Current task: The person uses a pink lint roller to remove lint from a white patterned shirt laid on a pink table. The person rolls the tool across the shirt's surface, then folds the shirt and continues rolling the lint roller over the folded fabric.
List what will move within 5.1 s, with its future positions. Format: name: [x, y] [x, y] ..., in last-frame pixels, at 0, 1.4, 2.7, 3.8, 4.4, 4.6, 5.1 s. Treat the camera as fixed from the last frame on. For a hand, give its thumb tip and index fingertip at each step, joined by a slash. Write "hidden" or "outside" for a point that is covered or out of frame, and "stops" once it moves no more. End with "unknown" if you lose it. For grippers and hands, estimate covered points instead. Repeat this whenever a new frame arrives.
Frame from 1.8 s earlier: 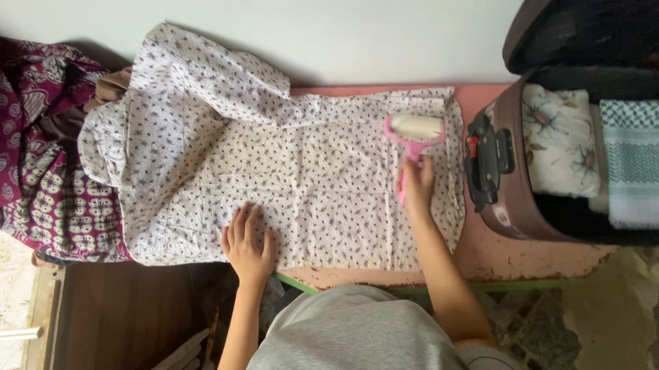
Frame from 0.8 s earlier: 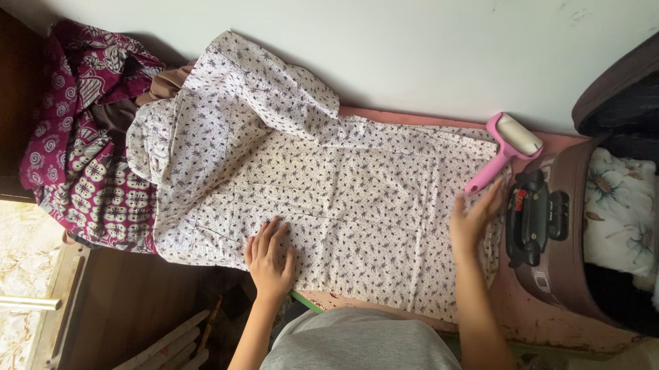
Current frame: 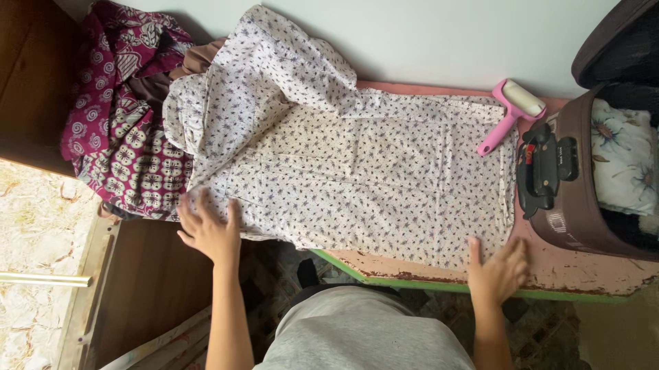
white patterned shirt: [335, 164] [324, 132] [334, 122] [314, 100] stops
left hand: [232, 201]/[201, 193] [178, 102]/[188, 76] [189, 156]/[182, 163] [261, 150]/[238, 122] [245, 153]/[233, 135] [240, 147]/[226, 142] [236, 145]/[229, 152]
right hand: [475, 241]/[515, 237] [522, 177]/[517, 172] [481, 169]/[494, 149] [471, 168]/[490, 148] [472, 154]/[480, 139] [397, 145]/[398, 133] [373, 161]/[385, 132]

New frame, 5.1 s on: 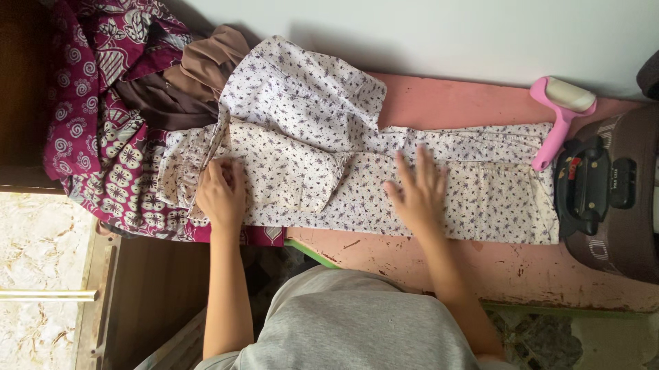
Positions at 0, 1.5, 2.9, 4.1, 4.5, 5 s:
white patterned shirt: [343, 162] [343, 162] [320, 145] [326, 159] stops
left hand: [234, 160]/[226, 167] [193, 194]/[147, 207] [231, 62]/[217, 64] [339, 135]/[343, 122] [363, 124]/[353, 87] [387, 127]/[389, 97]
right hand: [387, 181]/[402, 150] [476, 200]/[495, 191] [486, 168]/[496, 158] [431, 107]/[443, 90] [465, 110]/[486, 87] [402, 116]/[413, 90]

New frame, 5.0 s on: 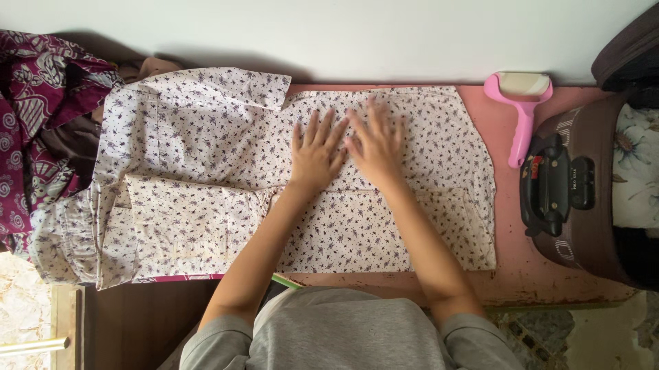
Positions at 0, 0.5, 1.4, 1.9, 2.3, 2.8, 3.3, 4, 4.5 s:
white patterned shirt: [273, 179] [273, 179] [273, 179] [273, 179] [273, 179] [273, 179] [286, 197] [278, 194] [279, 189]
left hand: [341, 149]/[340, 118] [268, 177]/[266, 156] [182, 243]/[143, 232] [184, 265]/[161, 266] [179, 257]/[154, 261] [178, 254]/[167, 257] [155, 247]/[138, 238] [165, 227]/[139, 218] [164, 206]/[160, 191]
right hand: [356, 134]/[364, 107] [444, 127]/[458, 109] [441, 202]/[457, 177] [394, 228]/[408, 210] [335, 245]/[344, 218] [335, 245]/[343, 220] [275, 249]/[270, 230] [276, 236]/[273, 225] [284, 214]/[277, 202]

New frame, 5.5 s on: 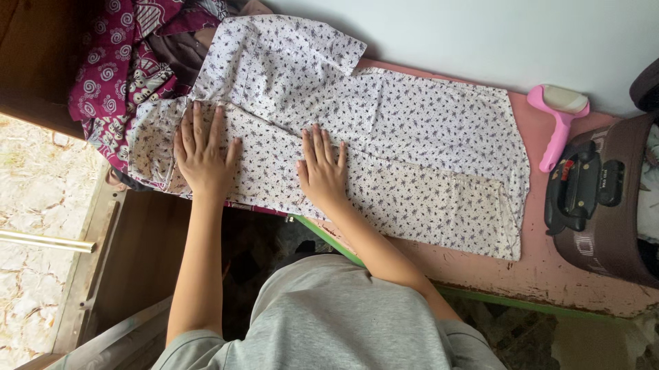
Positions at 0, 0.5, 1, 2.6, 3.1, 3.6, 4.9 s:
left hand: [244, 138]/[222, 108] [302, 170]/[305, 146] [312, 173]/[309, 146] [349, 181]/[346, 156] [370, 170]/[368, 140] [398, 118]/[393, 90] [390, 116]/[386, 94]
right hand: [298, 158]/[308, 129] [305, 161]/[314, 132] [409, 185]/[427, 160] [393, 207]/[408, 178] [491, 172]/[515, 154] [438, 131]/[457, 107] [505, 136]/[521, 117]

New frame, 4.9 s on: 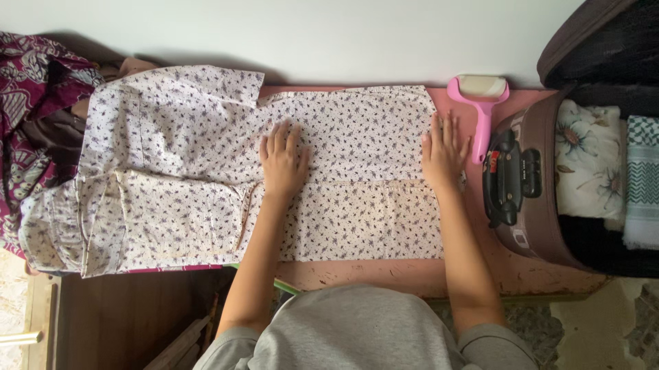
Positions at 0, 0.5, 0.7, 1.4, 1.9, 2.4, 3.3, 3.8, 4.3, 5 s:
left hand: [306, 145]/[296, 125] [234, 197]/[236, 191] [223, 204]/[222, 190] [115, 247]/[76, 243] [117, 226]/[97, 219] [85, 258]/[67, 262] [244, 212]/[240, 198] [261, 214]/[254, 194] [350, 237]/[339, 204] [329, 242]/[317, 210]
right hand: [425, 135]/[436, 113] [396, 192]/[404, 190] [411, 197]/[421, 194] [425, 204]/[427, 185] [429, 197]/[430, 183] [429, 195]/[436, 189] [426, 193]/[435, 190] [432, 191]/[438, 188] [366, 217]/[367, 193] [419, 181]/[433, 160]

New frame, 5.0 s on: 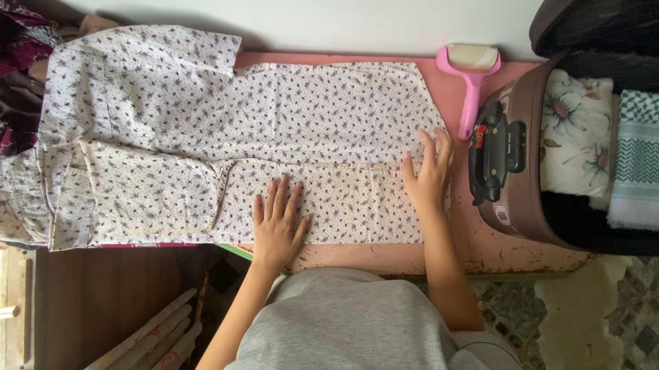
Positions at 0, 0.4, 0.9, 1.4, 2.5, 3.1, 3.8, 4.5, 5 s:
pink lint roller: [472, 71] [472, 71] [447, 73] [360, 177] [222, 226] [378, 220] [258, 172] [279, 174] [335, 185]
left hand: [310, 215]/[299, 182] [308, 213]/[298, 180] [309, 213]/[297, 181] [302, 214]/[298, 187] [192, 184]/[185, 160] [208, 190]/[181, 162] [211, 196]/[176, 163] [211, 200]/[173, 167] [290, 213]/[272, 181]
right hand: [406, 155]/[421, 131] [432, 106]/[448, 76] [440, 107]/[468, 73] [372, 194]/[374, 193] [238, 218]/[257, 217] [390, 216]/[399, 229] [266, 192]/[276, 171] [283, 185]/[290, 175] [334, 196]/[339, 183]

